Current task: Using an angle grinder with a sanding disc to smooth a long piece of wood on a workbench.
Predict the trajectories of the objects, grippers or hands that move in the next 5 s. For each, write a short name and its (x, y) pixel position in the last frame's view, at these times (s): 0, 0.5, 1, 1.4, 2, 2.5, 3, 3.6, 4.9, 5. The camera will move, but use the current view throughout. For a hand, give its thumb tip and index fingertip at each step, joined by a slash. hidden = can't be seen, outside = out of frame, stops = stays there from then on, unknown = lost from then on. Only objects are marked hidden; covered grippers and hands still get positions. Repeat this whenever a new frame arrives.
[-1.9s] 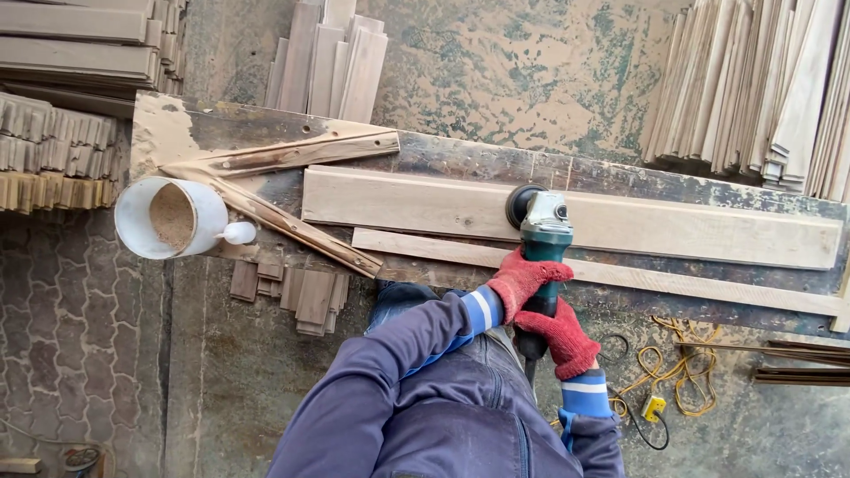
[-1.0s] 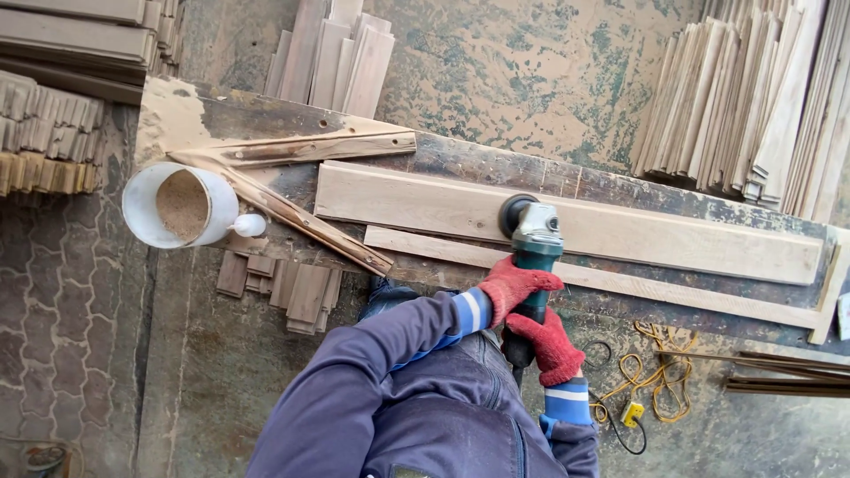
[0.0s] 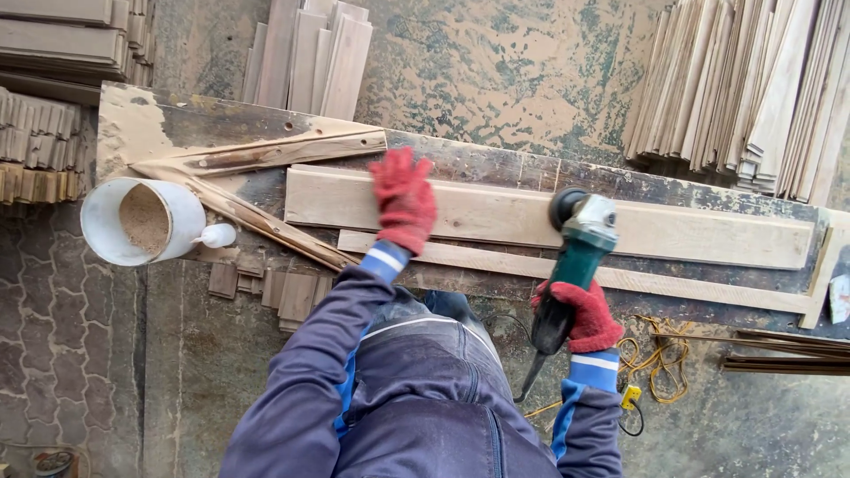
teal angle grinder with sanding disc: (579, 259) (501, 253) (574, 253) (475, 250) (567, 255) (439, 252) (491, 247) (501, 248) (555, 264) (527, 262)
left hand: (421, 186)/(426, 168) (354, 194)/(315, 160) (355, 198)/(324, 166) (357, 243)/(331, 168) (337, 236)/(339, 169) (340, 233)/(323, 201) (347, 262)/(313, 205) (341, 256)/(315, 207) stops
right hand: (553, 292)/(556, 278) (478, 291)/(491, 267) (550, 279)/(553, 263) (451, 286)/(467, 263) (545, 274)/(544, 255) (422, 284)/(436, 259) (469, 276)/(477, 259) (477, 275)/(490, 261) (528, 287)/(534, 274) (501, 290)/(509, 275)

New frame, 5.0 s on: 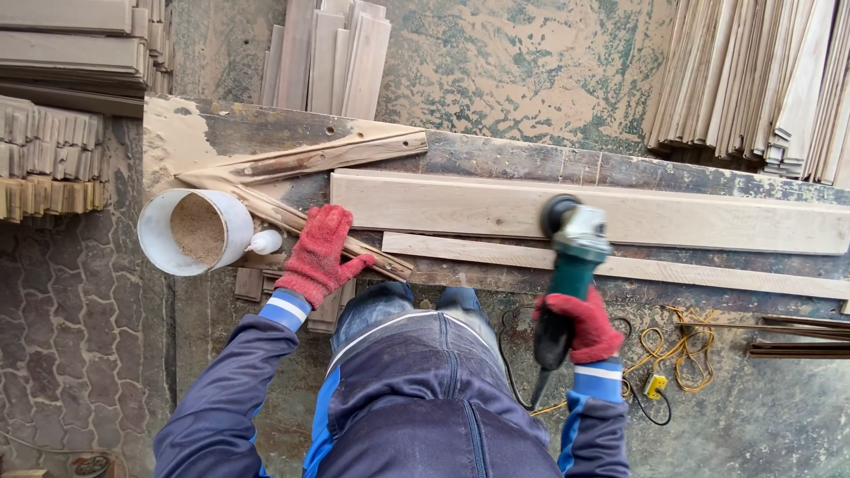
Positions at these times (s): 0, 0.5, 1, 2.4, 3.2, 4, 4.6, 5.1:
teal angle grinder with sanding disc: (572, 271) (545, 264) (524, 258) (583, 260) (475, 250) (668, 269) (575, 266) (689, 266)
left hand: (375, 261)/(352, 216) (374, 262)/(349, 217) (444, 271)/(423, 248) (618, 272)/(599, 261) (522, 245)/(497, 245) (703, 282)/(676, 268) (606, 267)/(582, 261) (711, 283)/(681, 263)
right hand: (547, 299)/(552, 283) (526, 297)/(534, 275) (506, 296)/(515, 267) (560, 315)/(571, 284) (483, 323)/(488, 284) (638, 328)/(644, 303) (582, 333)/(583, 301) (664, 329)/(668, 303)

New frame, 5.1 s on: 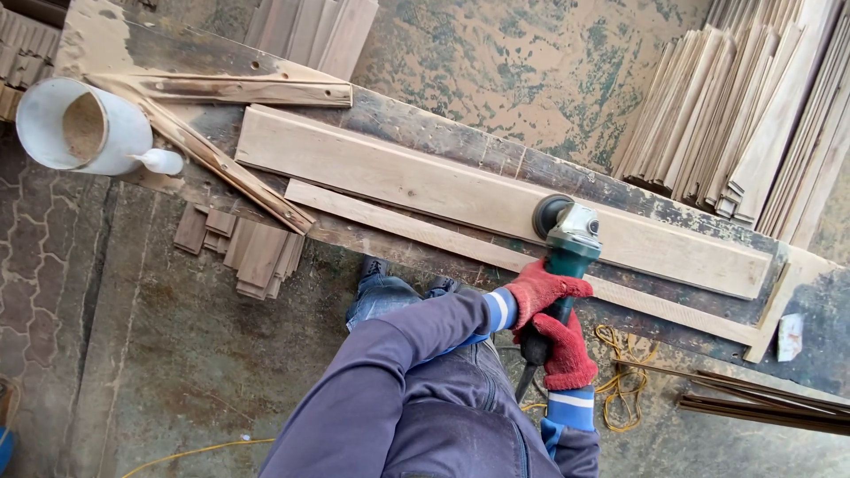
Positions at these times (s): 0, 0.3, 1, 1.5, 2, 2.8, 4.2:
teal angle grinder with sanding disc: (566, 266) (523, 259) (558, 274) (418, 222) (454, 222) (620, 472) (613, 432)
long wide pale wooden plank: (507, 206) (507, 206) (507, 206) (507, 206) (507, 206) (521, 182) outside
left hand: (584, 285)/(567, 268) (546, 278)/(530, 263) (575, 295)/(560, 277) (447, 230)/(439, 226) (478, 234)/(470, 228) (529, 215)/(558, 131) outside
right hand: (527, 321)/(541, 300) (492, 322)/(506, 294) (521, 329)/(535, 313) (403, 286)/(419, 260) (429, 283)/(446, 260) (569, 475)/(588, 444) (573, 446)/(584, 410)

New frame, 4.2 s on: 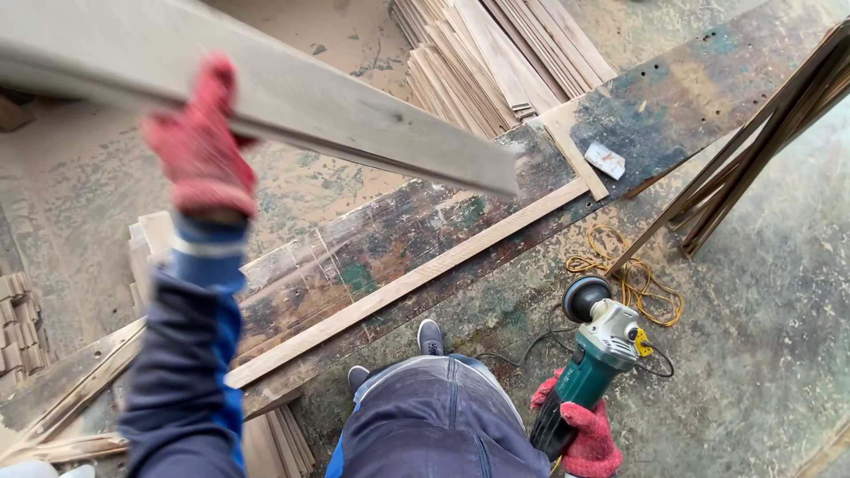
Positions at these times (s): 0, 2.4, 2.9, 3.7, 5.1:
teal angle grinder with sanding disc: (590, 369) (474, 370) (335, 407) (351, 362) (272, 411)
long wide pale wooden plank: (226, 86) (349, 317) stops
left hand: (222, 62)/(191, 76) (188, 423)/(177, 427) (283, 456)/(295, 413) (369, 365)/(371, 341) (273, 414)/(284, 392)
right hand: (568, 415)/(561, 373) (476, 427)/(456, 394) (339, 460)/(336, 421) (342, 435)/(361, 402) (293, 473)/(305, 435)

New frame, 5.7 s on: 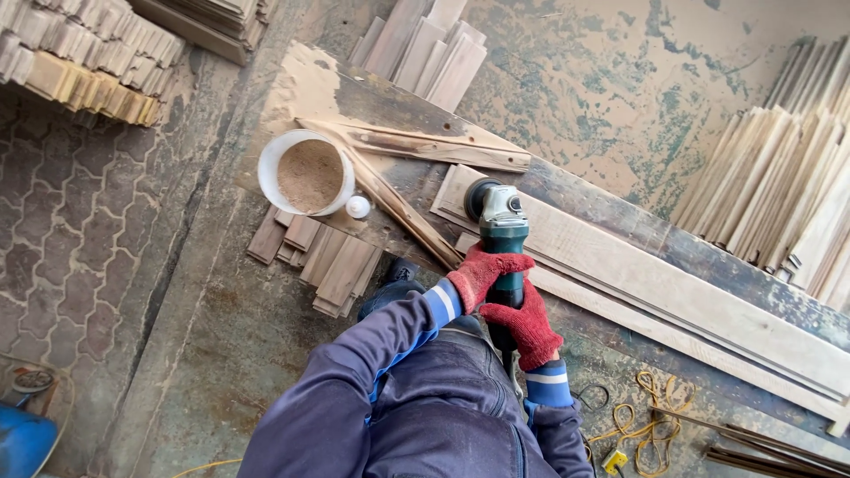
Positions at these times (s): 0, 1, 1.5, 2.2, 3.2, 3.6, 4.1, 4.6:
teal angle grinder with sanding disc: (502, 252) (506, 241) (548, 261) (577, 269) (522, 271) (495, 266) (544, 282) (495, 275)
left hand: (530, 260)/(515, 251) (534, 247)/(519, 238) (573, 271)/(555, 255) (607, 284)/(587, 265) (550, 283)/(531, 264) (521, 272)/(507, 267) (575, 302)/(555, 275) (519, 277)/(504, 269)
right hand: (475, 308)/(499, 287) (480, 298)/(503, 281) (511, 312)/(532, 301) (532, 316)/(554, 305) (493, 325)/(513, 308) (468, 324)/(491, 301) (503, 334)/(525, 321) (469, 331)/(491, 308)

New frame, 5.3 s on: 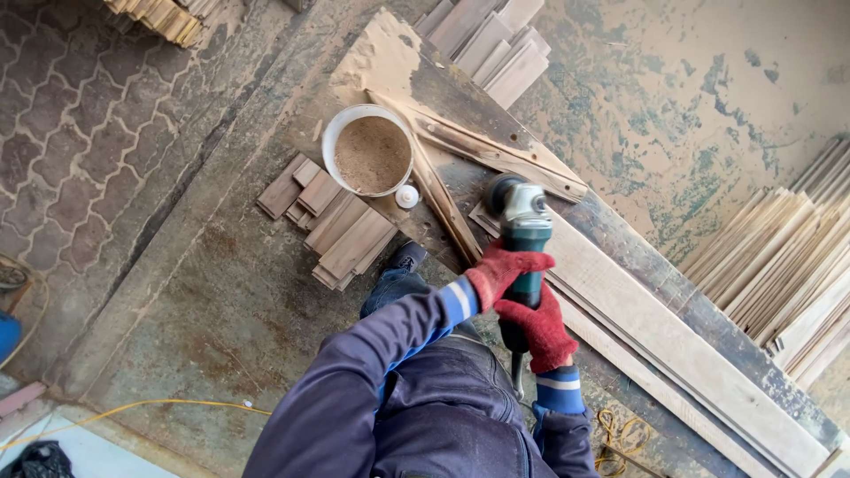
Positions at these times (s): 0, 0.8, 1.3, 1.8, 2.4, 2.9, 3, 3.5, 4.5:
teal angle grinder with sanding disc: (525, 254) (508, 262) (586, 298) (552, 280) (544, 266) (603, 307) (592, 298) (510, 248) (509, 269)
left hand: (552, 259)/(538, 249) (541, 270)/(524, 256) (615, 321)/(595, 296) (581, 295)/(563, 274) (570, 280)/(554, 266) (626, 324)/(606, 301) (617, 316)/(598, 292) (538, 257)/(522, 247) (534, 275)/(523, 266)
right hand: (490, 307)/(512, 293) (475, 316)/(498, 297) (531, 328)/(552, 326) (508, 318)/(530, 312) (497, 307)/(522, 301) (550, 327)/(565, 329) (538, 324)/(556, 325) (467, 294)/(493, 285) (470, 322)/(499, 303)

